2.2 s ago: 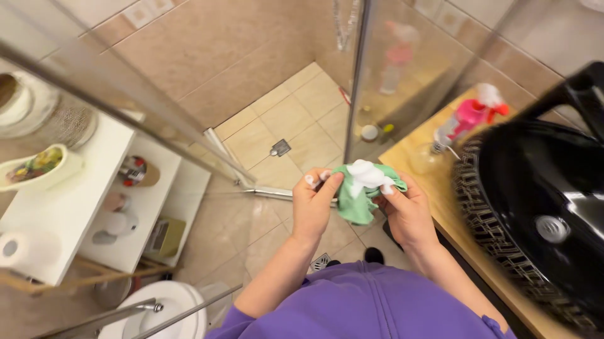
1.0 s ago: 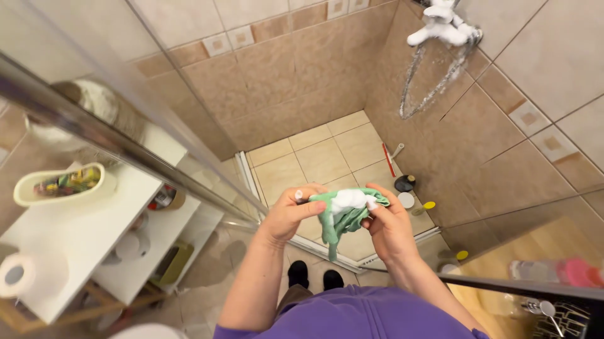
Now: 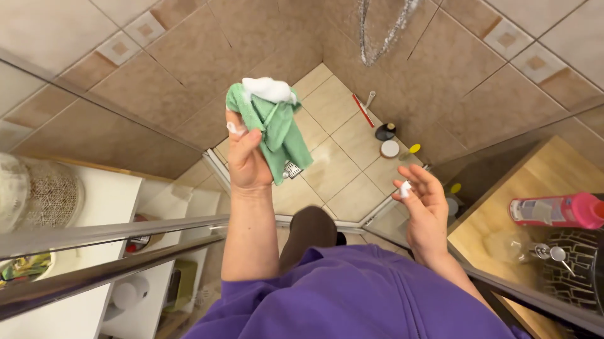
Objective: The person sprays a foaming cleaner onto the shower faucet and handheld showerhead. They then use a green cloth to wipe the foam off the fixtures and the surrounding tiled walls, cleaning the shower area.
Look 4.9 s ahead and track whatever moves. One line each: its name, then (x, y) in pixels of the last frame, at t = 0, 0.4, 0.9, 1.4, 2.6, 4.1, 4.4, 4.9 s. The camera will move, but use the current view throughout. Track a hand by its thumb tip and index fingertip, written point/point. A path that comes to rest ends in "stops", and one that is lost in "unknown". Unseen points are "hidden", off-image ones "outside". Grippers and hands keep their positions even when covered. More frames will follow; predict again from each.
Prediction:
green cloth: (271, 122) (310, 63) outside outside outside outside outside outside
left hand: (263, 128)/(237, 91) (300, 67)/(285, 44) outside outside outside outside outside outside
right hand: (403, 191)/(414, 167) (421, 187)/(434, 171) (447, 165)/(464, 155) (424, 128)/(437, 120) (398, 102)/(409, 94) (397, 90)/(402, 85) (394, 89)/(399, 84) (390, 88)/(396, 82)

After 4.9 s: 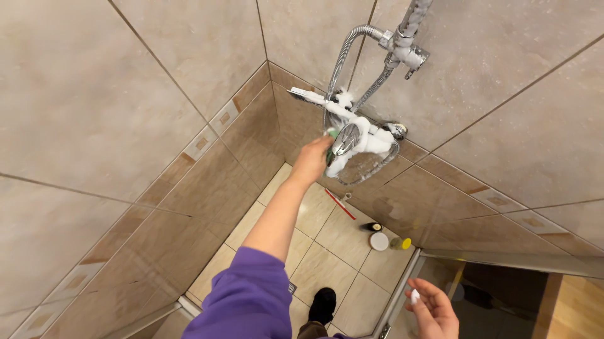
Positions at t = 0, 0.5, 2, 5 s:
green cloth: (331, 138) (345, 121) (494, 17) outside
left hand: (323, 151)/(335, 138) (359, 139)/(365, 130) (570, 41)/outside outside
right hand: (415, 296)/(417, 282) (422, 297)/(426, 283) (453, 316)/(456, 295) unknown

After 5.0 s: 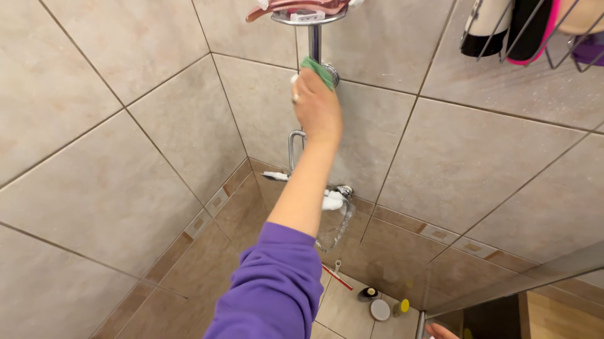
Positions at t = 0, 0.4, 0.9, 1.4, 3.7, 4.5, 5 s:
green cloth: (319, 73) (305, 102) (319, 76) (305, 92) (321, 161) (313, 130) (306, 163)
left hand: (314, 76)/(307, 72) (336, 115)/(337, 88) (340, 95)/(341, 71) (327, 99)/(334, 78) (336, 169)/(314, 148) (300, 149)/(308, 123) (316, 175)/(312, 158)

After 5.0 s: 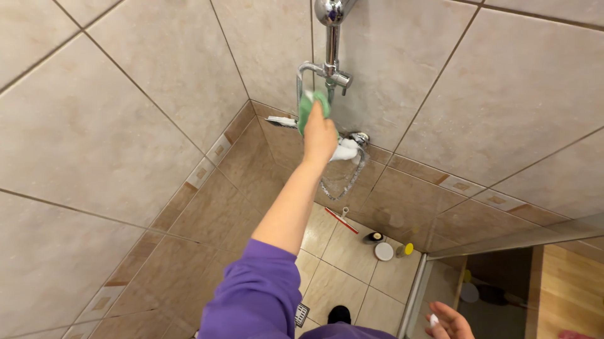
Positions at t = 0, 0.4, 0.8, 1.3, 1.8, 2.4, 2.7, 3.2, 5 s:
green cloth: (312, 106) (308, 128) (328, 147) (330, 159) (335, 156) (312, 177) (319, 174) (321, 171) (315, 179)
left hand: (324, 121)/(320, 100) (302, 130)/(299, 115) (352, 161)/(351, 137) (352, 170)/(355, 152) (326, 180)/(351, 169) (316, 192)/(323, 172) (320, 180)/(307, 169) (323, 176)/(314, 158) (310, 149)/(313, 149)
right hand: (435, 323)/(437, 305) (441, 329)/(445, 314) (445, 334)/(450, 321) (444, 330)/(448, 316) outside/(453, 336) (440, 333)/(443, 320) (440, 332)/(443, 318) (419, 315)/(421, 300) (412, 317)/(412, 304)

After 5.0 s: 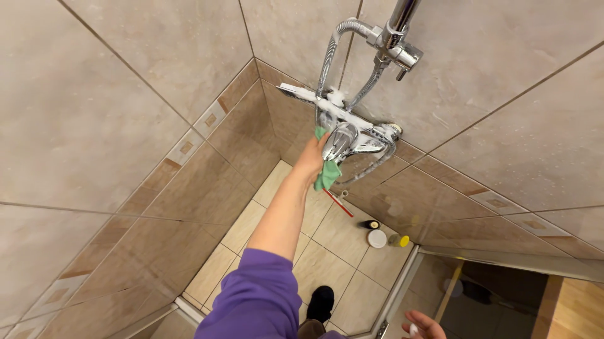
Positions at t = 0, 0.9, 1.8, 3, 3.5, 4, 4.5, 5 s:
green cloth: (327, 169) (332, 173) (317, 149) (318, 175) (321, 177) (331, 166) (330, 173) (310, 142)
left hand: (326, 134)/(329, 132) (329, 180)/(323, 155) (350, 162)/(350, 133) (314, 186)/(316, 158) (326, 166)/(330, 135) (335, 174)/(326, 164) (343, 171)/(322, 166) (300, 128)/(304, 127)
right hand: (411, 330)/(412, 313) (407, 327)/(408, 313) (423, 337)/(424, 323) outside/(441, 333) outside/(435, 335) outside/(422, 328) outside/(411, 329) outside/(416, 326)

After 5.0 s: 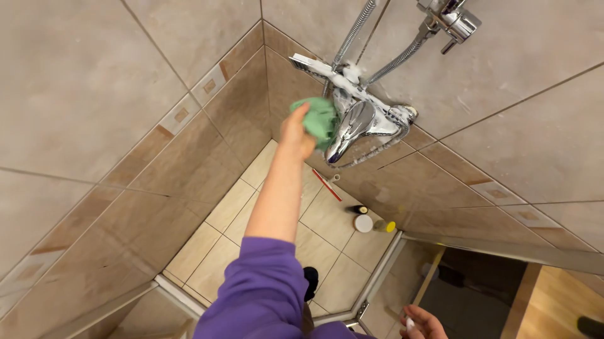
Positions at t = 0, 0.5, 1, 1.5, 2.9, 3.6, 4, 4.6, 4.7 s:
green cloth: (319, 120) (329, 135) (331, 147) (329, 160) (375, 98) (359, 113) (356, 116) (365, 111) (366, 106)
left hand: (310, 104)/(313, 103) (335, 121)/(342, 128) (343, 169)/(335, 133) (352, 160)/(349, 137) (362, 116)/(362, 87) (354, 131)/(352, 100) (345, 134)/(345, 104) (367, 119)/(348, 99) (376, 117)/(349, 102)
right hand: (408, 321)/(409, 308) (406, 319)/(406, 305) (398, 316)/(400, 302) (409, 323)/(411, 309) (423, 326)/(425, 312) (416, 316)/(417, 301) (418, 316)/(418, 300) (413, 311)/(414, 297) (414, 312)/(415, 298)

